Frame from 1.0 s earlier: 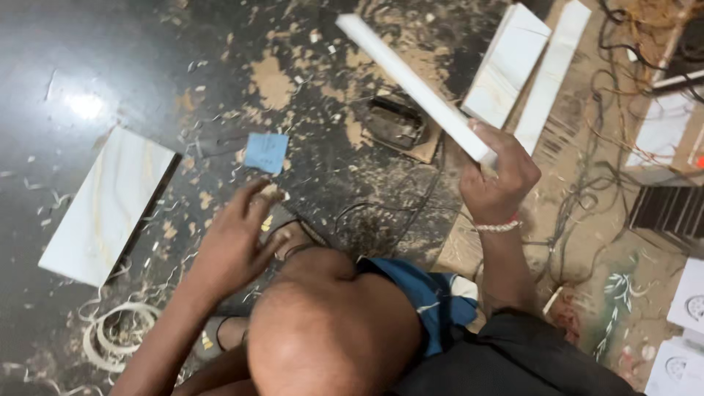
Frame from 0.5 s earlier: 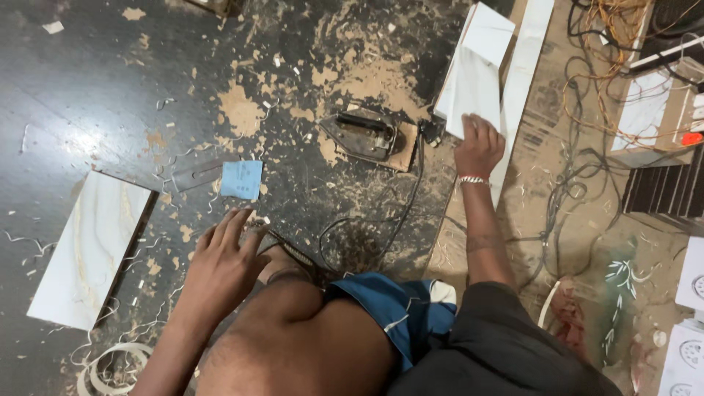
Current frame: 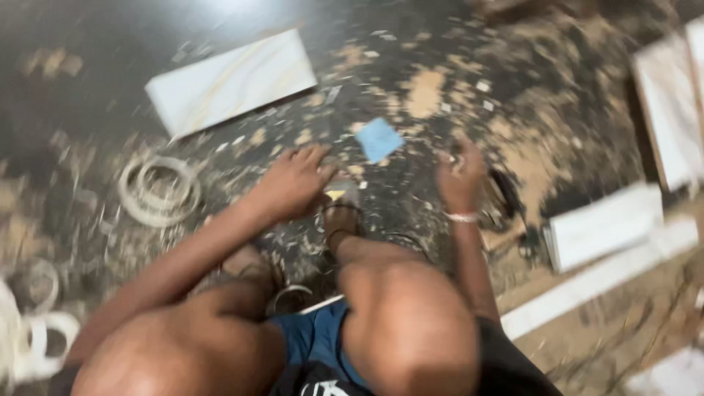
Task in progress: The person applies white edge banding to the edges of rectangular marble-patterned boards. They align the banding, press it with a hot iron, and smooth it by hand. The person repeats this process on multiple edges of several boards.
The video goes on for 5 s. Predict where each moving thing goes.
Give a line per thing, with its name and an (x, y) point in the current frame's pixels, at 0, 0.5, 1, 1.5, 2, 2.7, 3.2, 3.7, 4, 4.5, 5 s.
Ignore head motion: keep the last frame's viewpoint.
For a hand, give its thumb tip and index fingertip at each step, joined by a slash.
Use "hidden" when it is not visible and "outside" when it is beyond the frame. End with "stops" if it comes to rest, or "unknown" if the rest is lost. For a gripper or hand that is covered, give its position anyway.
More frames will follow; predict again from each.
wide marble-patterned board: (231, 84) (233, 86) (227, 72) (228, 123) (235, 121) (233, 121) (215, 122) (212, 125) (211, 136) (210, 136) (228, 128)
coiled white edge banding strip: (160, 189) (160, 189) (160, 189) (158, 186) (164, 159) outside (127, 156) (144, 151) (83, 182) (119, 192) (210, 147)
left hand: (322, 196)/(329, 164) (176, 115)/(157, 106) (184, 154)/(177, 134) (158, 178)/(166, 152) (126, 154)/(119, 155) outside (96, 161)/(63, 142) (79, 165)/(46, 142) outside (3, 242)/outside (210, 156)/(193, 135)
right hand: (444, 152)/(457, 134) (274, 68)/(295, 65) (268, 72)/(258, 48) (248, 120)/(232, 105) (260, 122)/(245, 103) (253, 123)/(239, 105) (234, 126)/(201, 84) (223, 152)/(235, 141) (227, 151)/(236, 139) (234, 142)/(247, 137) (241, 136)/(248, 131)

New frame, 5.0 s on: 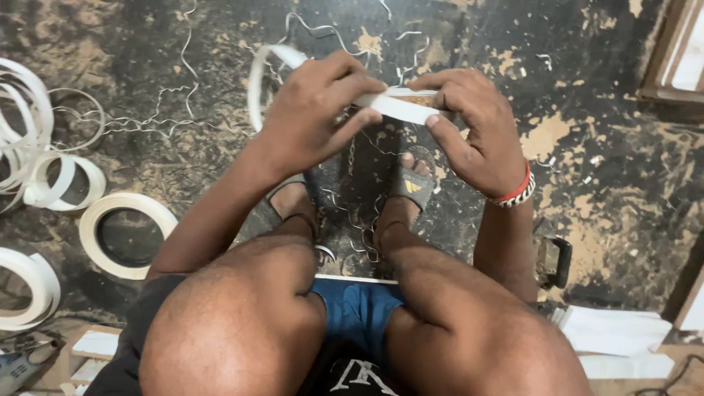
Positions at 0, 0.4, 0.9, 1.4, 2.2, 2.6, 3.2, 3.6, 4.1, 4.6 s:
wide marble-patterned board: (411, 98) (422, 94) (417, 72) (399, 82) (406, 95) (404, 95) (403, 95) (421, 94) (451, 91) (453, 94)
coiled white edge banding strip: (374, 102) (397, 99) (386, 87) (390, 92) (379, 92) (378, 93) (374, 94) (419, 94) (342, 94) (342, 99)
left hand: (378, 116)/(379, 88) (371, 104)/(368, 85) (348, 89)/(354, 66) (370, 102)/(369, 83) (359, 105)/(356, 83) (358, 106)/(358, 84) (358, 105)/(356, 84) (384, 107)/(400, 86) (433, 104)/(440, 97) (433, 114)/(435, 108)
right hand: (431, 118)/(439, 116) (469, 114)/(486, 112) (488, 87)/(490, 68) (487, 67)/(493, 53) (485, 88)/(479, 77) (483, 89)/(480, 77) (483, 89)/(479, 80) (479, 91)/(476, 82) (481, 96)/(476, 85) (483, 100)/(481, 86)

